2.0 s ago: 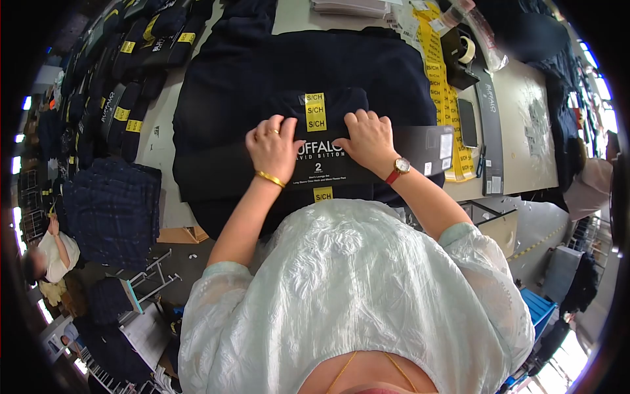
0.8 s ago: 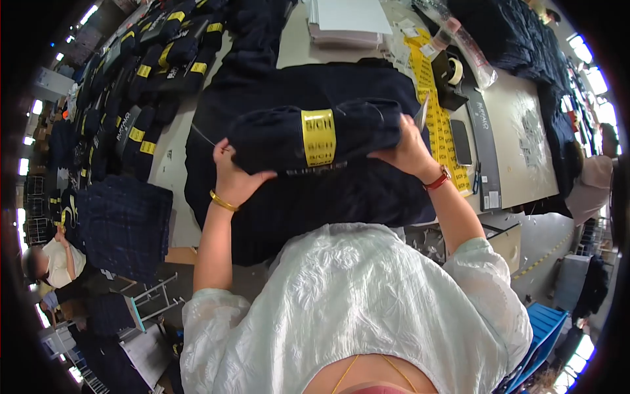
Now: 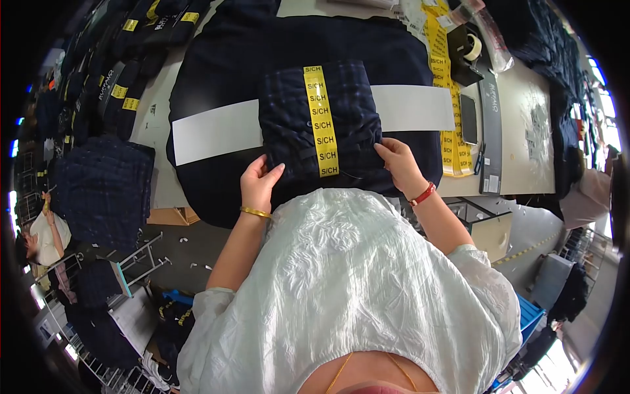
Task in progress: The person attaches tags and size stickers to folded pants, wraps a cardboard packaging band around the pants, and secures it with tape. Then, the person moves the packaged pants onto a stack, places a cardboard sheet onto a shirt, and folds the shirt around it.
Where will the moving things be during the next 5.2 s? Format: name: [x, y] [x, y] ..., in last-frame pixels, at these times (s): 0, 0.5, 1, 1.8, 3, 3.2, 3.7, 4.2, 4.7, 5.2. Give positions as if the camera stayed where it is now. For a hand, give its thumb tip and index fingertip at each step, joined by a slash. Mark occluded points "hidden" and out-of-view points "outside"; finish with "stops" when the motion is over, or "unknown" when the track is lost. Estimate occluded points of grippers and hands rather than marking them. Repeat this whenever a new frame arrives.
black Buffalo cardboard packaging band: [394, 108] [231, 128] [231, 128] [231, 128] [401, 108] [409, 104] [416, 113] [420, 117] [440, 119] [417, 106]
left hand: [274, 168]/[271, 156] [273, 162]/[262, 147] [307, 142]/[303, 138] [316, 129]/[308, 129] [323, 127]/[325, 117] [369, 121]/[376, 110] [437, 92]/[439, 87] [441, 93]/[443, 91] [438, 102]/[440, 101] [395, 92]/[396, 70]
right hand: [379, 148]/[373, 145] [373, 146]/[377, 125] [359, 138]/[359, 130] [336, 124]/[335, 122] [445, 128]/[438, 122] [462, 125]/[457, 119] [460, 106]/[470, 99] [458, 100]/[462, 95] [484, 137]/[484, 138] [418, 139]/[415, 124]

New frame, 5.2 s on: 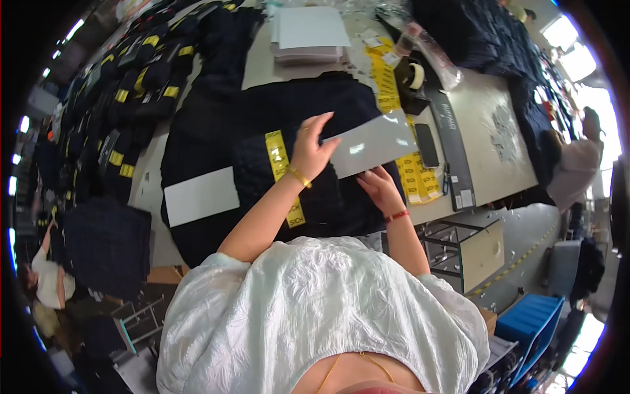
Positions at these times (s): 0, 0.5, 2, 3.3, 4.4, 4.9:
black Buffalo cardboard packaging band: [366, 148] [207, 192] [285, 160] [283, 170] [288, 174] [287, 174]
left hand: [332, 141]/[328, 122] [219, 199]/[224, 203] [269, 195]/[261, 174] [313, 198]/[314, 186] [254, 187]/[245, 199] [249, 188]/[241, 194]
right hand: [369, 177]/[366, 165] [348, 162]/[335, 164] [326, 182]/[330, 174] [318, 183]/[314, 167] [305, 153]/[308, 150] [302, 156]/[310, 151]

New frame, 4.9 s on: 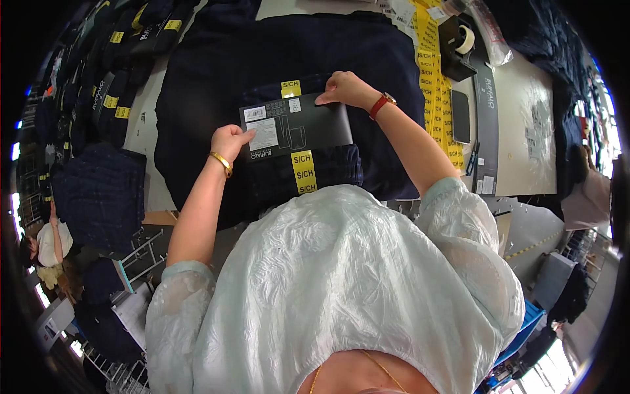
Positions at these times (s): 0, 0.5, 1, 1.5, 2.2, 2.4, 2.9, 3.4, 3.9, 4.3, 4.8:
black Buffalo cardboard packaging band: [297, 125] [291, 126] [291, 126] [289, 126] [305, 119] [308, 115] [290, 118] stops
piece of clear tape: hidden hidden hidden hidden hidden hidden hidden hidden [476, 80] [470, 90] [471, 114]
left hand: [251, 134]/[241, 142] [251, 134]/[242, 140] [252, 132]/[247, 138] [253, 135]/[248, 141] [248, 149]/[235, 139] [252, 152]/[237, 140] [251, 126]/[246, 118] [445, 74]/[448, 66] [457, 70]/[455, 63] [459, 69]/[459, 60] [457, 69]/[464, 60]
right hand: [319, 104]/[330, 98] [316, 102]/[329, 99] [316, 101]/[328, 97] [318, 96]/[326, 91] [246, 119]/[249, 109] [243, 107]/[249, 99] [446, 100]/[456, 93] [474, 65]/[470, 66] [477, 84]/[474, 86] [472, 95]/[469, 98] [475, 122]/[474, 125]

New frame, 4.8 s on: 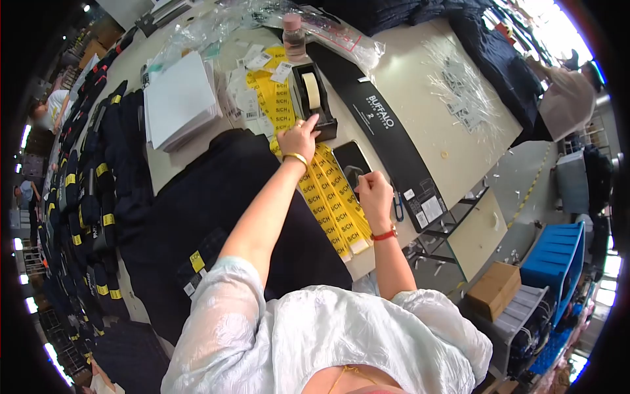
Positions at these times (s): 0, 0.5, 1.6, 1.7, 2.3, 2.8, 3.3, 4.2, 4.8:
piece of clear tape: [352, 174] [294, 237] [184, 325] [184, 320] [190, 308] [191, 307] [193, 307] [193, 305] hidden
right hand: [362, 180]/[362, 183] [297, 237]/[306, 237] [194, 331]/[195, 329] [195, 328]/[197, 326] [199, 321]/[196, 310] [199, 321]/[198, 312] [202, 319]/[204, 318] [194, 313]/[197, 309] [173, 291]/[182, 282]

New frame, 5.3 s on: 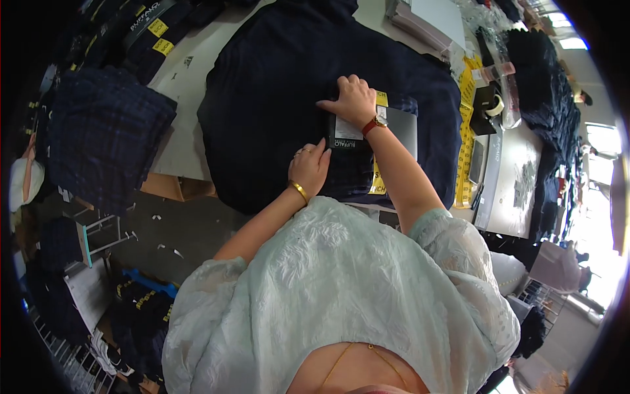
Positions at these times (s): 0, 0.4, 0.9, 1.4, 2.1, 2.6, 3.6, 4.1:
folded navy plaid pants bundle with yellow size sticker: [372, 143] [372, 143] [376, 140] [435, 122] [369, 48] hidden hidden hidden
black Buffalo cardboard packaging band: [374, 130] [374, 130] [378, 128] [425, 143] [367, 40] hidden hidden hidden
white cardboard sheet: hidden hidden hidden hidden hidden hidden [400, 79] [376, 83]
left hand: [325, 155]/[323, 146] [326, 156]/[324, 142] [344, 115]/[325, 118] [352, 82]/[371, 88] [293, 61]/[305, 48] outside [309, 85]/[302, 65] [234, 128]/[207, 121]
right hand: [325, 95]/[344, 94] [328, 110]/[340, 94] [405, 139]/[420, 127] [464, 159]/[466, 147] [442, 157]/[452, 135] [429, 91]/[432, 80] [424, 119]/[421, 107] [415, 99]/[409, 98]

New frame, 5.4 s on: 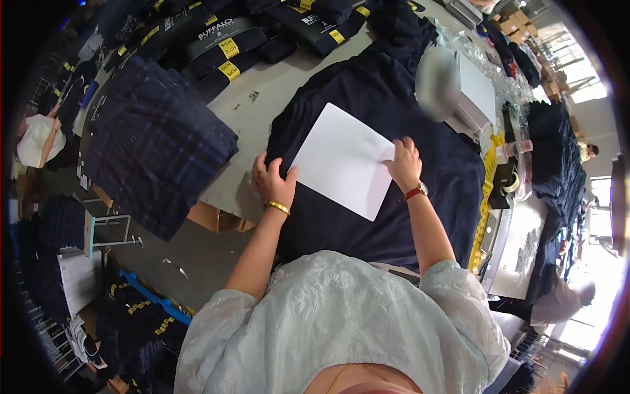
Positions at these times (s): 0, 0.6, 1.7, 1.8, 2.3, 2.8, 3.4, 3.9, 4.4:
white cardboard sheet: [344, 161] [339, 165] [346, 168] [346, 165] [345, 168] [352, 175] [354, 175] [355, 165] [355, 165]
left hand: [295, 170]/[281, 163] [292, 168]/[287, 163] [295, 172]/[295, 164] [295, 172]/[297, 164] [299, 175]/[301, 167] [306, 180]/[307, 172] [305, 183]/[307, 180] [304, 186]/[311, 182] [294, 184]/[309, 182]
right hand: [386, 160]/[394, 143] [316, 107]/[312, 101] [335, 111]/[331, 107] [334, 112]/[331, 109] [321, 113]/[315, 105] [334, 126]/[330, 120] [330, 130]/[332, 127] [360, 186]/[358, 182] [389, 288]/[390, 285]

